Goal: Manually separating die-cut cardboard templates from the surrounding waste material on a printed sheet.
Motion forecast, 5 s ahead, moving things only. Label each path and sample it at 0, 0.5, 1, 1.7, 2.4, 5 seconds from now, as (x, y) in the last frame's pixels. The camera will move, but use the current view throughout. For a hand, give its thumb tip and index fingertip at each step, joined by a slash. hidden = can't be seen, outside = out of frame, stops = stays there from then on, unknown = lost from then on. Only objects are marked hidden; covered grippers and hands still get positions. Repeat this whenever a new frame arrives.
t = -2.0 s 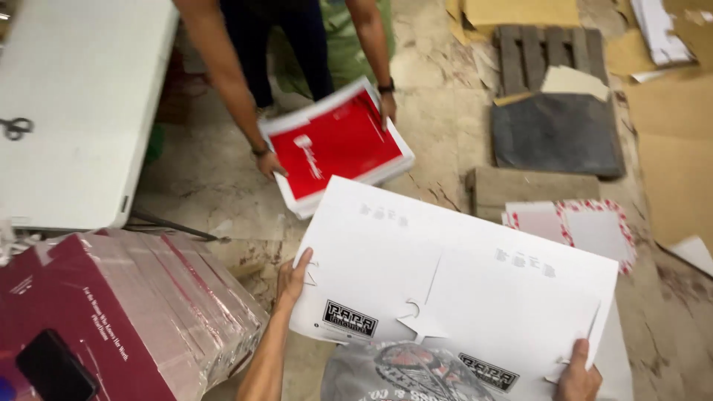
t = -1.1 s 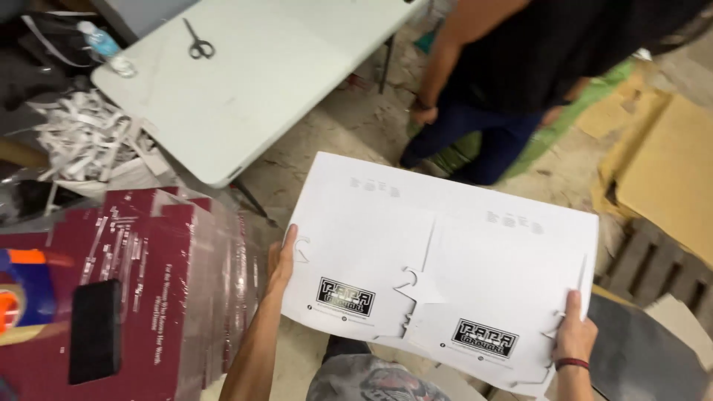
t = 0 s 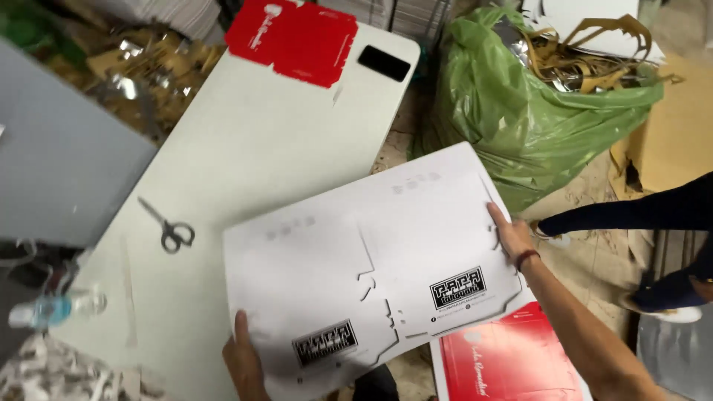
stack of white printed sheets: (373, 267) (320, 248) (325, 244) (269, 233) (269, 233) hidden
stack of red printed sheets: (507, 359) (507, 359) (507, 359) (507, 359) (506, 351) outside
left hand: (240, 313)/(257, 321) (217, 325)/(223, 332) (244, 304)/(266, 315) (239, 293)/(246, 315) (461, 336)/(436, 338) outside
right hand: (490, 204)/(492, 230) (412, 147)/(431, 163) (362, 128)/(392, 138) (550, 223)/(561, 210) (567, 343)/(570, 350) outside

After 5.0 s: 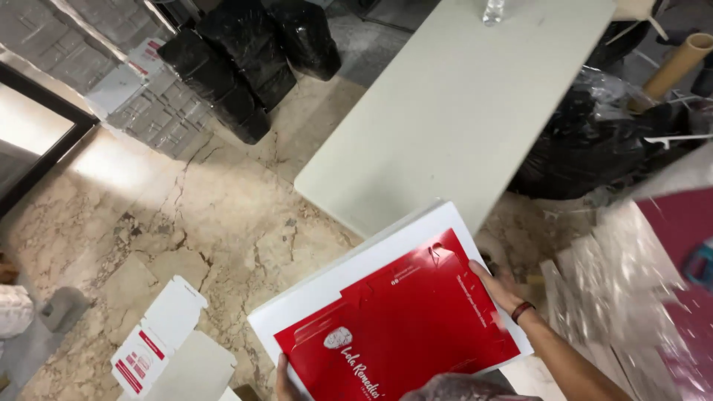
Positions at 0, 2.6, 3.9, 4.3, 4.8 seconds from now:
stack of red printed sheets: (390, 317) (355, 49) (402, 168) (410, 159) (409, 156)
left hand: (283, 351)/(297, 344) outside (331, 169)/(327, 170) (328, 193)/(333, 178) (325, 188)/(323, 179)

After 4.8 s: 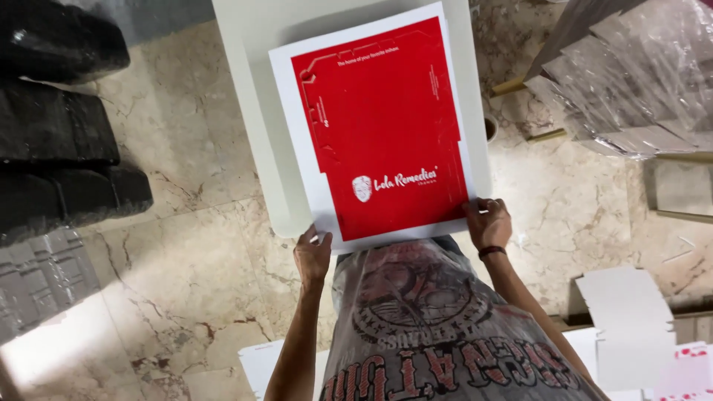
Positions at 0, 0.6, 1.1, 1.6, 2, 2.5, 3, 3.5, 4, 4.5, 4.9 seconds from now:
stack of red printed sheets: (377, 131) (379, 139) (374, 133) (399, 136) stops
red die-cut box templates: hidden hidden hidden (383, 126) (382, 133) (364, 170) (361, 200) (360, 199) (353, 197) (365, 194) (372, 197)
white and red cardboard waste frame: hidden hidden hidden (383, 126) (382, 133) (364, 170) (361, 200) (361, 200) (357, 198) (370, 195) (376, 199)
left hand: (330, 233)/(314, 224) (333, 66)/(319, 43) (330, 62)/(315, 46) (321, 59)/(303, 33) (313, 78)/(297, 42) (283, 185)/(258, 172) (422, 249)/(404, 195) (423, 240)/(431, 184) (418, 230)/(442, 181) (419, 223)/(431, 164) (423, 219)/(436, 157)
right hand: (470, 202)/(477, 208) (464, 213)/(489, 205) (430, 244)/(445, 249) (399, 227)/(393, 246) (385, 225)/(377, 245) (428, 250)/(421, 257) (428, 275)/(424, 282) (454, 244)/(449, 248) (443, 189)/(453, 206) (432, 151)/(459, 139) (436, 153)/(450, 138)

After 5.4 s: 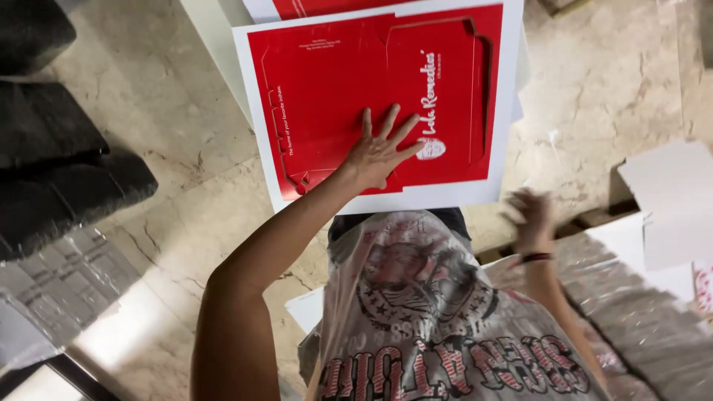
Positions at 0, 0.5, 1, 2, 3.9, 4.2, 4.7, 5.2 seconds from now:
red die-cut box templates: (377, 102) (380, 94) (381, 99) (387, 78) (344, 114) (340, 117) (347, 101) (358, 103)
white and red cardboard waste frame: (377, 106) (390, 106) (394, 123) (404, 90) (343, 108) (341, 109) (348, 94) (359, 98)
left hand: (379, 174)/(424, 142) (409, 167)/(449, 120) (421, 161)/(453, 118) (395, 168)/(424, 114) (377, 205)/(381, 197) (379, 216)/(378, 217) (418, 180)/(437, 122) (440, 156)/(443, 109)
right hand: (546, 190)/(525, 194) (478, 152)/(489, 135) (449, 207)/(458, 195) (421, 174)/(425, 165) unknown

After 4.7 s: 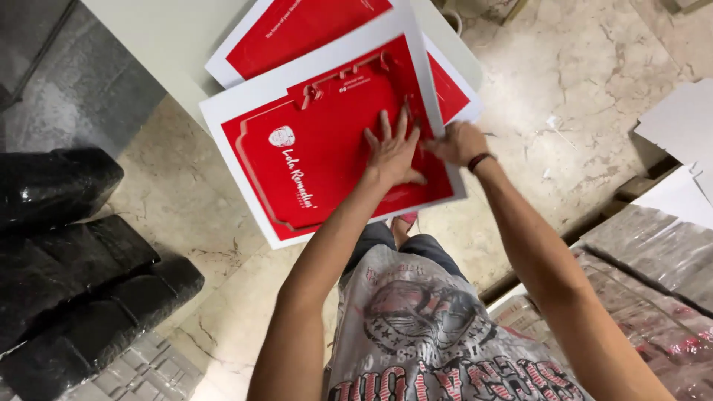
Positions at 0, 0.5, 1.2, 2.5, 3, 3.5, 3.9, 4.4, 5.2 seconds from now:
red die-cut box templates: (334, 139) (346, 139) (340, 135) (358, 130) (359, 132) (359, 133) (360, 134) (349, 137) (357, 150)
white and red cardboard waste frame: (334, 134) (340, 129) (336, 130) (362, 123) (363, 126) (358, 123) (363, 128) (352, 135) (359, 153)
left hand: (420, 185)/(418, 129) (433, 157)/(421, 118) (426, 165)/(416, 108) (458, 157)/(417, 101) (458, 153)/(418, 99) (437, 161)/(415, 111) (426, 162)/(417, 112) (409, 184)/(425, 143) (394, 194)/(383, 141)
right hand: (422, 147)/(444, 150) (430, 157)/(442, 157) (439, 156)/(456, 160) (456, 160)/(456, 189) (456, 159)/(461, 186) (449, 160)/(462, 181) (454, 152)/(450, 177) (411, 185)/(415, 190) (401, 201)/(402, 208)

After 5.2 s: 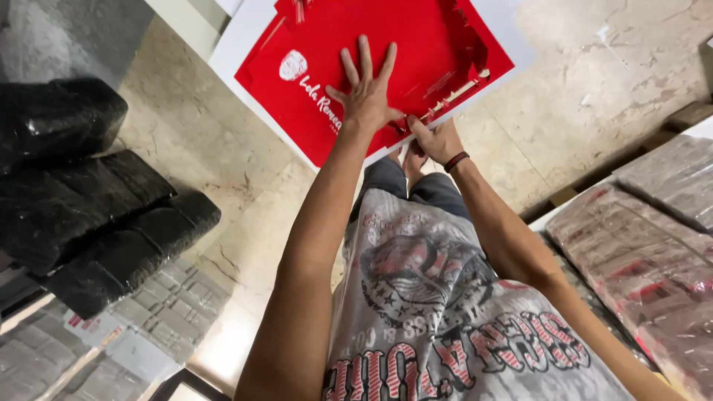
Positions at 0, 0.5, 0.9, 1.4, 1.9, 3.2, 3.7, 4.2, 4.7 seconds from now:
red die-cut box templates: (362, 61) (361, 44) (365, 68) (372, 67) (372, 67) (372, 67) (372, 67) (367, 59) (368, 42)
white and red cardboard waste frame: (362, 61) (361, 42) (353, 67) (342, 68) outside outside outside stops
left hand: (404, 116)/(393, 48) (396, 163)/(372, 115) (374, 167)/(379, 145) (342, 185)/(342, 161) (54, 55)/(72, 27) outside outside (308, 117)/(301, 120) (304, 43)/(275, 74)
right hand: (410, 122)/(411, 131) (413, 119)/(411, 122) (436, 167)/(453, 174) (482, 81)/(493, 61) outside outside outside outside outside

